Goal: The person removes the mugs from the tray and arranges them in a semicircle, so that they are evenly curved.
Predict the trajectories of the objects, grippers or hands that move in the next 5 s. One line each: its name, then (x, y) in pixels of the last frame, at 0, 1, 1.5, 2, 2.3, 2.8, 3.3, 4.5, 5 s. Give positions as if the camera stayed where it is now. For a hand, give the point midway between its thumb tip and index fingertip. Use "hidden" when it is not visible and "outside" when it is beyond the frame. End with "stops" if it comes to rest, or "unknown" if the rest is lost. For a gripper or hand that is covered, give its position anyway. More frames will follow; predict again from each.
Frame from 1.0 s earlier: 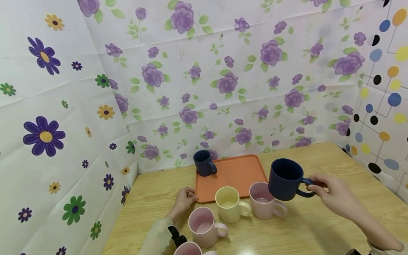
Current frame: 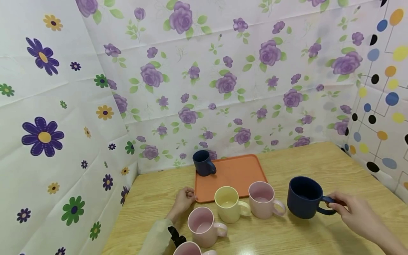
dark blue mug: (304, 198) (303, 211) (302, 210) (297, 205) stops
right hand: (321, 201) (317, 215) (313, 216) (315, 196) (304, 187) (282, 179) (259, 174) (220, 173) (212, 169)

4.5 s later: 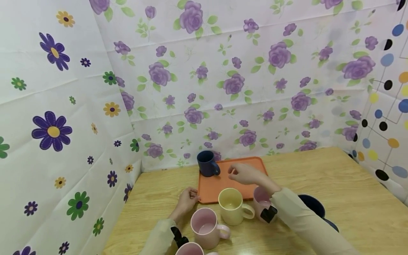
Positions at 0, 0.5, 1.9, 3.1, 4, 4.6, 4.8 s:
dark blue mug: (207, 164) (207, 164) (212, 169) (218, 164) (223, 167) (226, 169) (227, 172)
right hand: (225, 174) (217, 170) (214, 173) (223, 168) (232, 172) (236, 175) (238, 177)

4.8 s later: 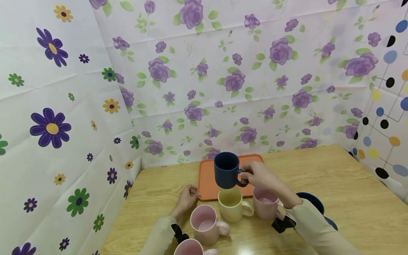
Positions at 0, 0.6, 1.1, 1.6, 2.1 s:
dark blue mug: (226, 170) (227, 175) (232, 178) (247, 184) (267, 191)
right hand: (238, 175) (239, 180) (244, 183) (261, 190) (281, 199)

